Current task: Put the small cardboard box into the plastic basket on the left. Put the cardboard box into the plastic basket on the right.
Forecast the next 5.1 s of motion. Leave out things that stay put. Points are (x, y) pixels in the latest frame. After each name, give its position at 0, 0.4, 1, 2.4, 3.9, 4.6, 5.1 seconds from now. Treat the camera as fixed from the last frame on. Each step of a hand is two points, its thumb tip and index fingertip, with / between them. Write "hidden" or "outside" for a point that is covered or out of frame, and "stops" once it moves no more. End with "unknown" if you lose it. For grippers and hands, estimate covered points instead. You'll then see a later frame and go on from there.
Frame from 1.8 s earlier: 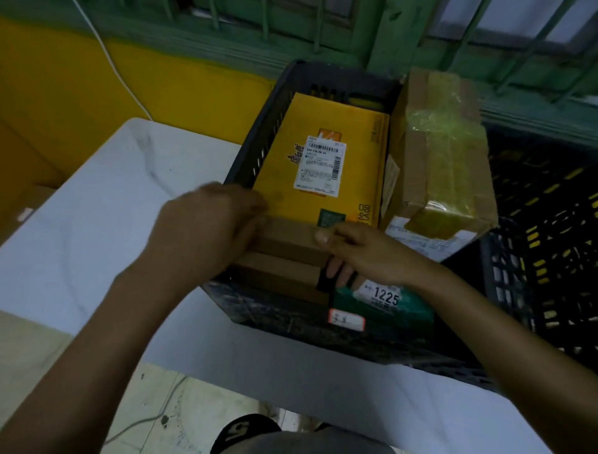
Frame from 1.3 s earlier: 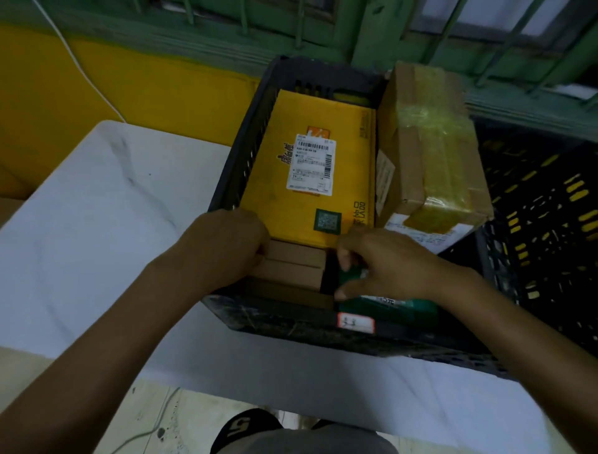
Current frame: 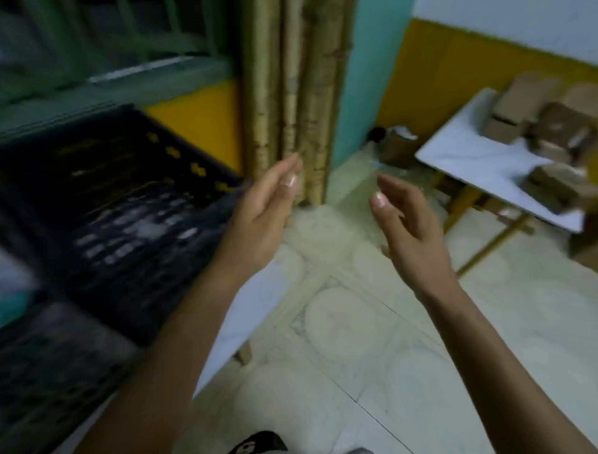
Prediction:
cardboard box with white label and red-outlined sticker: (563, 129) (563, 129) (563, 129) (563, 129) (595, 82) outside outside
left hand: (295, 177)/(300, 153) (596, 193)/(562, 185) outside outside outside outside outside
right hand: (375, 196)/(373, 175) outside outside outside outside outside outside

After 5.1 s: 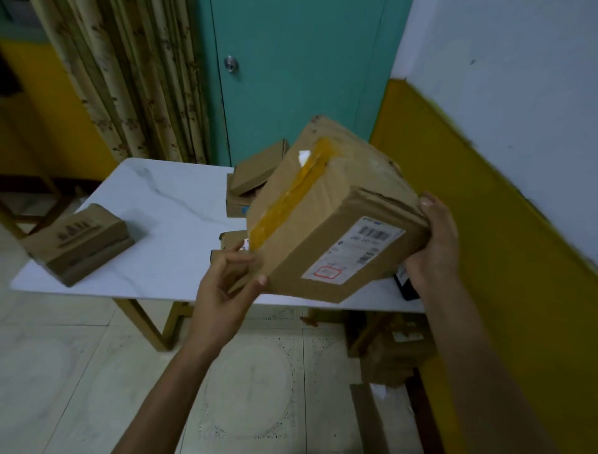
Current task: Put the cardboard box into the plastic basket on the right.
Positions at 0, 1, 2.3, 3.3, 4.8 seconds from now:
cardboard box with white label and red-outlined sticker: (335, 212) (324, 202) outside outside outside
left hand: (266, 273)/(259, 256) (275, 256)/(280, 241) outside outside outside
right hand: (417, 201)/(413, 195) (362, 252)/(378, 201) outside outside outside

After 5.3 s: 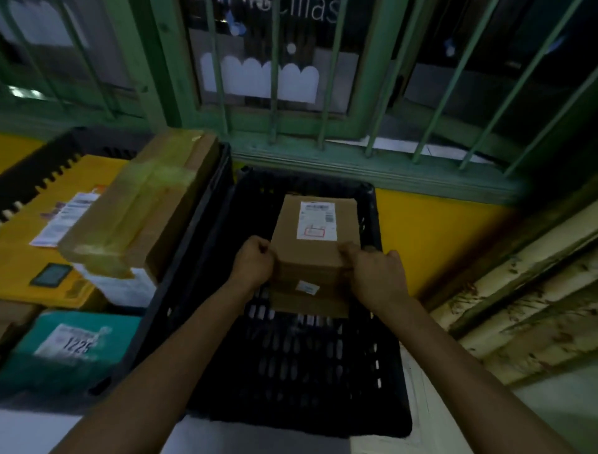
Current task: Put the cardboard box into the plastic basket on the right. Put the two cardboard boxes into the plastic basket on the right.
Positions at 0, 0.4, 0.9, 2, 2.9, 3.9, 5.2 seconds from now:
left hand: (269, 248)/(272, 250) (276, 263)/(276, 259) (274, 268)/(276, 256) unknown
right hand: (352, 266)/(343, 241) (341, 273)/(343, 276) (337, 280)/(342, 281) unknown

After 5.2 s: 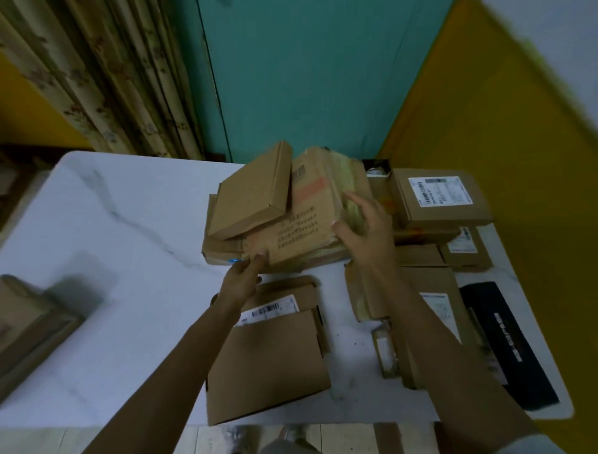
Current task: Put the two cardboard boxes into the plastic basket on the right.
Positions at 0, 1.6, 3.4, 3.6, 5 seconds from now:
cardboard box with red stripe and yellow tape: (310, 211) hidden (288, 357) (268, 315) (175, 273)

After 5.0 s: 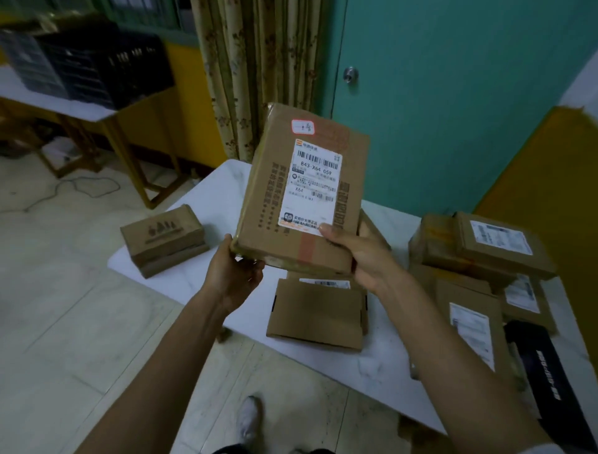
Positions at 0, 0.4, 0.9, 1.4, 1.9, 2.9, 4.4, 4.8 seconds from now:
cardboard box with red stripe and yellow tape: (304, 190) (198, 181) outside outside outside outside (64, 10) (82, 16)
left hand: (237, 238)/(256, 239) (123, 239)/(148, 231) outside outside outside outside outside/(55, 4) (66, 2)/(75, 4)
right hand: (319, 231)/(325, 205) (217, 232)/(233, 201) outside outside outside outside (82, 15)/(85, 11) (94, 20)/(103, 19)

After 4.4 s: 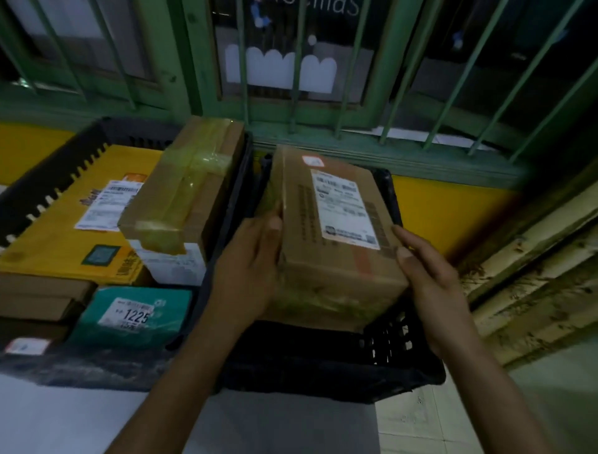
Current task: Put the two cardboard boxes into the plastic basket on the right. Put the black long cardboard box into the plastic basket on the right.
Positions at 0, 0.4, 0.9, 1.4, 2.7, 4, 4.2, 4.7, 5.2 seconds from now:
cardboard box with red stripe and yellow tape: (332, 239) (314, 205) (337, 232) (341, 295) (335, 301) hidden hidden hidden hidden
left hand: (281, 221)/(299, 224) (275, 174)/(294, 172) (326, 214)/(255, 115) (289, 305)/(283, 269) (351, 276)/(342, 244) unknown
right hand: (401, 245)/(394, 221) (363, 215)/(364, 196) (425, 203)/(407, 191) (370, 230)/(373, 251) (374, 288)/(373, 267) unknown

